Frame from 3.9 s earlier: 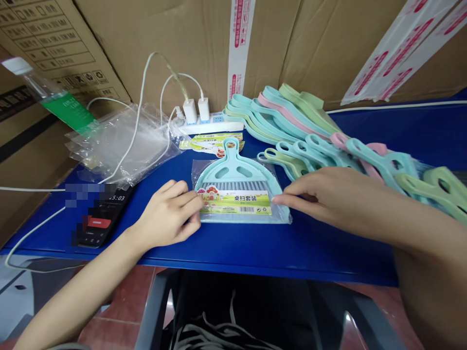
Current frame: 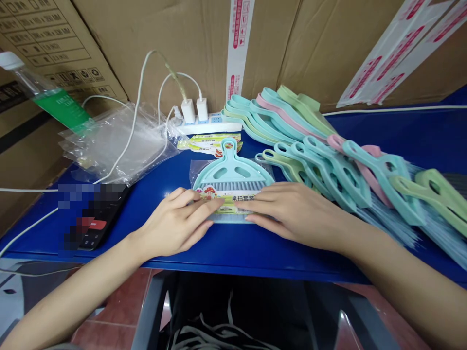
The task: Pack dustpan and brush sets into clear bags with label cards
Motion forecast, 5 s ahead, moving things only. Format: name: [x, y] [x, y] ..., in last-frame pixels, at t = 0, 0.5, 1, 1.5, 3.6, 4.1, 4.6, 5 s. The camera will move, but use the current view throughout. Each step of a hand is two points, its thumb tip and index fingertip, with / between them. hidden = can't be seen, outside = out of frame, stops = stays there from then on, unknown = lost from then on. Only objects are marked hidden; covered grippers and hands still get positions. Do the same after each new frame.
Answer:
bagged blue dustpan and brush set: [232, 185] [235, 190] [235, 189] [234, 192] hidden [398, 126] stops
green brush with grey bristles: [445, 199] [445, 199] [445, 199] [445, 199] [445, 199] [445, 199] [454, 212] [429, 197]
left hand: [208, 216]/[222, 202] [190, 188]/[189, 169] [224, 204]/[193, 156] [205, 204]/[197, 160] [205, 198]/[226, 189] [207, 201]/[228, 195] [207, 205]/[226, 203] [213, 205]/[231, 203]
right hand: [246, 211]/[232, 208] [264, 186]/[255, 159] [253, 202]/[261, 162] [267, 201]/[261, 158] unknown

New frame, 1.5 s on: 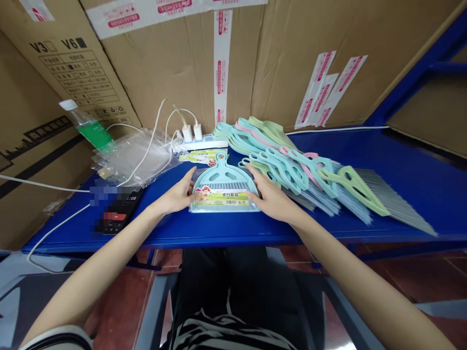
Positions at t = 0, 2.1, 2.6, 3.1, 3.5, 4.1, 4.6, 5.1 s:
bagged blue dustpan and brush set: [223, 188] hidden [329, 142] stops
green brush with grey bristles: [363, 192] [363, 192] [363, 192] [365, 193] [350, 184] [375, 181] [357, 194] [339, 180]
green dustpan: [271, 131] [271, 131] [271, 131] [271, 131] [271, 131] [272, 127] [270, 127] [260, 122]
left hand: [203, 196]/[196, 167] [203, 189]/[217, 182] [204, 190]/[218, 187] [204, 193]/[217, 192] [208, 193]/[221, 192] [269, 134]/[275, 135] [270, 136]/[270, 141] [258, 127]/[255, 135]

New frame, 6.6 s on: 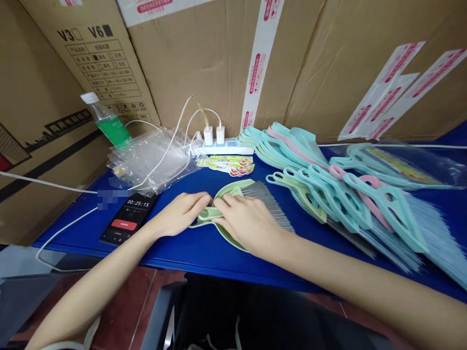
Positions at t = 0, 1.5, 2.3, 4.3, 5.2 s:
green brush with grey bristles: [242, 202] [258, 218] [257, 220] [233, 221] [237, 217]
green dustpan: [235, 224] [264, 239] [262, 240] [242, 233] [244, 232]
yellow-green label card: hidden hidden hidden [234, 163] [257, 187]
left hand: [211, 198]/[209, 215] [230, 203]/[233, 206] [233, 206]/[233, 207] [202, 205]/[214, 210] [205, 204]/[214, 207]
right hand: [218, 217]/[217, 211] [246, 253]/[229, 202] unknown

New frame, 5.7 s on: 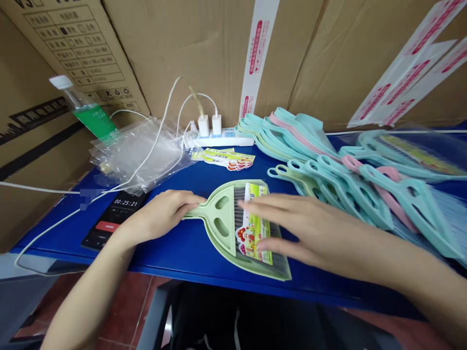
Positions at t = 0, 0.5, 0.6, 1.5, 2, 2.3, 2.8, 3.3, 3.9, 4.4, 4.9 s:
green brush with grey bristles: [233, 220] [234, 220] [234, 219] [234, 219] [234, 219] [235, 217] [241, 206] [256, 186] [261, 182] [265, 186] [266, 192]
green dustpan: [242, 235] [243, 235] [242, 235] [243, 235] [243, 235] [244, 234] [253, 221] [266, 200] [271, 196] [277, 201] [278, 206]
yellow-green label card: [255, 224] [257, 227] [256, 226] [256, 224] [255, 223] [257, 222] [266, 205] [281, 187] [288, 185] [297, 189] [296, 195]
clear plastic bag: hidden hidden hidden hidden hidden hidden hidden [153, 159] [201, 188] [198, 205] [198, 203]
left hand: [197, 204]/[211, 207] [198, 204]/[210, 207] [198, 204]/[210, 207] [199, 201]/[211, 204] [201, 201]/[210, 203] [201, 199]/[209, 204] [202, 191]/[212, 195] [177, 182]/[186, 176] [206, 213]/[209, 220] [205, 208]/[218, 204] [202, 206]/[211, 206]
right hand: [251, 243]/[238, 212] [252, 260]/[244, 194] [252, 260]/[243, 194] [251, 254]/[240, 190] [252, 257]/[239, 195] [256, 206]/[253, 163] [263, 190]/[256, 155] [275, 178]/[274, 145] [283, 175]/[284, 146] [288, 185]/[286, 143] [284, 185]/[282, 150]

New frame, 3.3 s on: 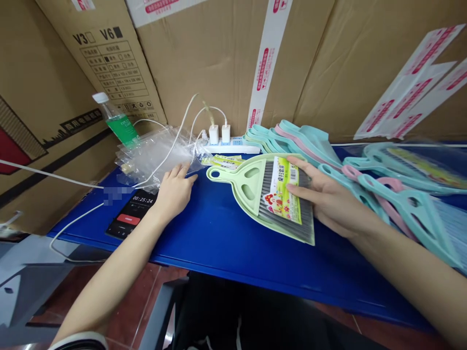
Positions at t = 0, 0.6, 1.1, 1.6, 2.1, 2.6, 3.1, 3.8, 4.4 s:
green brush with grey bristles: [261, 189] [266, 185] [269, 188] [269, 194] [278, 196] [255, 210] [243, 212] [248, 211] [246, 209]
green dustpan: [270, 202] [275, 198] [279, 202] [280, 207] [290, 209] [267, 223] [253, 224] [259, 223] [254, 221]
yellow-green label card: [284, 191] [291, 189] [298, 192] [298, 197] [309, 197] [282, 209] [266, 213] [273, 211] [269, 210]
clear plastic bag: [171, 160] [211, 187] [208, 202] [207, 202] [209, 202] [206, 207] [214, 212] [218, 211] [220, 210]
left hand: [189, 182]/[197, 178] [215, 210]/[217, 216] [213, 206]/[225, 204] [211, 204]/[219, 205] [206, 196]/[214, 200] [220, 204]/[222, 209] [230, 207]/[232, 209] [198, 186]/[203, 188] [195, 195]/[200, 189]
right hand: [278, 181]/[279, 153] [285, 179]/[288, 154] [287, 186]/[290, 151] [284, 187]/[286, 157] [294, 183]/[299, 183] [274, 196]/[265, 171] [262, 203]/[257, 178] [269, 200]/[260, 174] [269, 202]/[258, 174]

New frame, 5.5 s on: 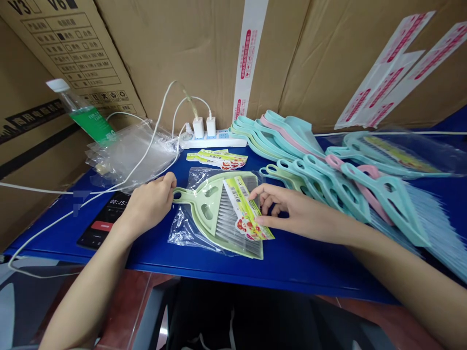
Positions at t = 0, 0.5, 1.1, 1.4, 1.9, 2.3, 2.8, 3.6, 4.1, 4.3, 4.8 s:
green brush with grey bristles: [219, 207] [219, 207] [220, 205] [220, 205] [221, 205] [220, 204] [221, 205] [220, 205] [219, 204] [216, 203] [207, 203]
green dustpan: [227, 218] [227, 218] [228, 217] [228, 217] [229, 216] [228, 215] [228, 215] [228, 215] [226, 215] [224, 214] [214, 211]
yellow-green label card: [246, 208] [245, 208] [247, 201] [248, 203] [245, 202] [246, 202] [247, 199] [244, 206] [242, 206] [240, 207] [227, 203]
left hand: [166, 189]/[171, 190] [168, 188]/[172, 190] [168, 189]/[172, 190] [169, 188]/[173, 189] [169, 188]/[172, 188] [169, 188]/[171, 188] [168, 188]/[170, 188] [168, 188]/[171, 188] [167, 187]/[170, 188] [165, 186]/[167, 187] [157, 187]/[164, 187]
right hand: [254, 219]/[244, 203] [251, 215]/[240, 203] [250, 205]/[248, 198] [245, 219]/[238, 198] [240, 222]/[232, 194] [246, 216]/[238, 197] [248, 209]/[240, 192] [245, 218]/[236, 196] [263, 199]/[255, 196] [263, 203]/[256, 198] [260, 214]/[258, 200]

